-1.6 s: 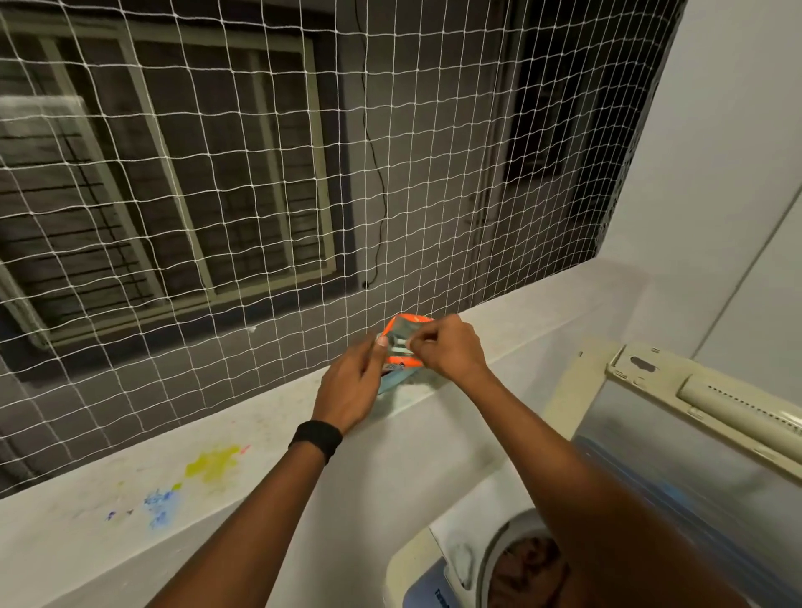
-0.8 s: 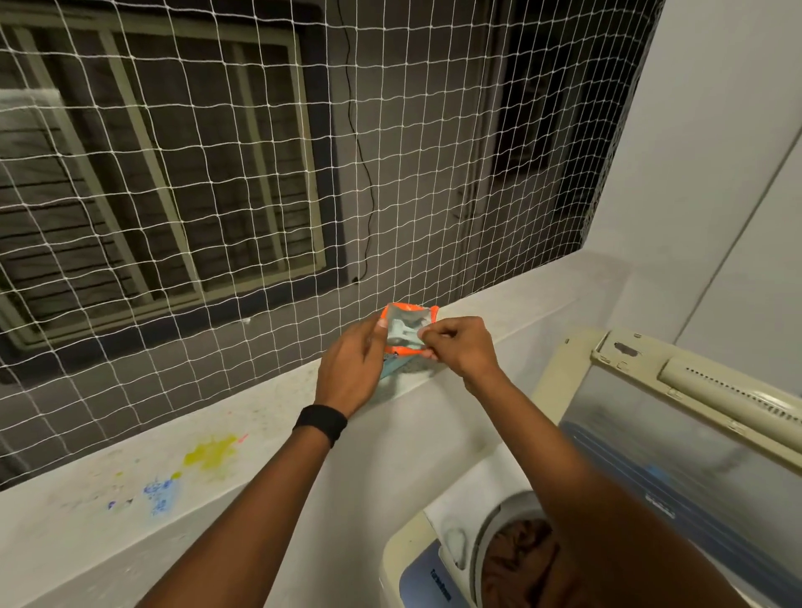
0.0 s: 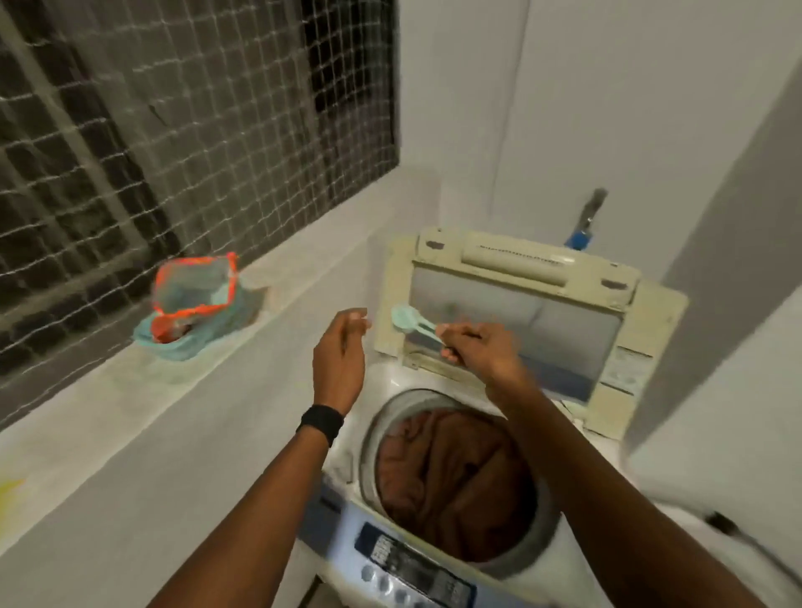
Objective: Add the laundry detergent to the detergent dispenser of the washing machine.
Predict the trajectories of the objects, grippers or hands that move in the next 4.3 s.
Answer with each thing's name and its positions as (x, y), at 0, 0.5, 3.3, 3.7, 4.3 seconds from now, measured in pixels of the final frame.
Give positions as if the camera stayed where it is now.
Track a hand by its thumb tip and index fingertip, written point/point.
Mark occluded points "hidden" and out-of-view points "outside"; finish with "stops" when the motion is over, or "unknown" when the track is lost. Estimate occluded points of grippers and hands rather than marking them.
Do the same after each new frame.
pale green detergent scoop: (415, 322) (508, 397) (500, 404) (509, 399) (501, 395)
left hand: (354, 316)/(370, 315) (464, 409)/(468, 413) unknown
right hand: (444, 332)/(440, 336) (531, 413)/(525, 421) (503, 418)/(505, 418) (505, 420)/(503, 417) (500, 415)/(497, 416)

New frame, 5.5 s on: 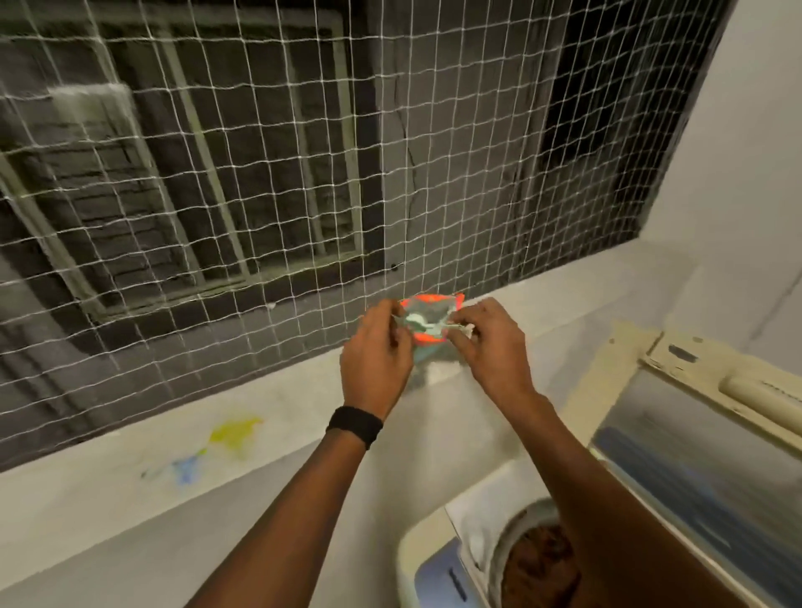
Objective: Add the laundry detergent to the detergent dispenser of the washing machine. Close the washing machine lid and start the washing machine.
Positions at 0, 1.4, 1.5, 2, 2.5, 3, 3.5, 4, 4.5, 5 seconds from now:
folding washing machine lid with window: (708, 445) (781, 482) (776, 483) (762, 491) (661, 577) outside outside stops
left hand: (402, 329)/(401, 315) (786, 426)/outside outside outside outside/(639, 596) outside outside outside outside outside
right hand: (448, 331)/(451, 322) outside outside outside outside outside outside outside outside outside

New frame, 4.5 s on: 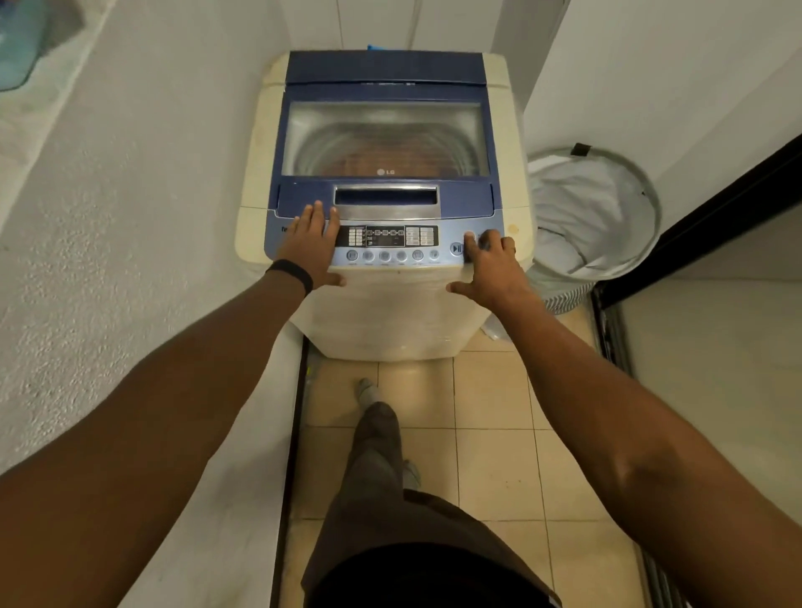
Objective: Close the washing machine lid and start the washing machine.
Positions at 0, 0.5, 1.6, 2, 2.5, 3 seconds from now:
left hand: (347, 285)/(329, 210) (333, 281)/(331, 209) (330, 283)/(330, 212) (330, 281)/(330, 211) (333, 282)/(330, 210) (342, 294)/(331, 210)
right hand: (446, 289)/(471, 238) (453, 255)/(473, 235) (448, 256)/(460, 249) (438, 273)/(440, 253) (434, 283)/(447, 257) (428, 285)/(451, 256)

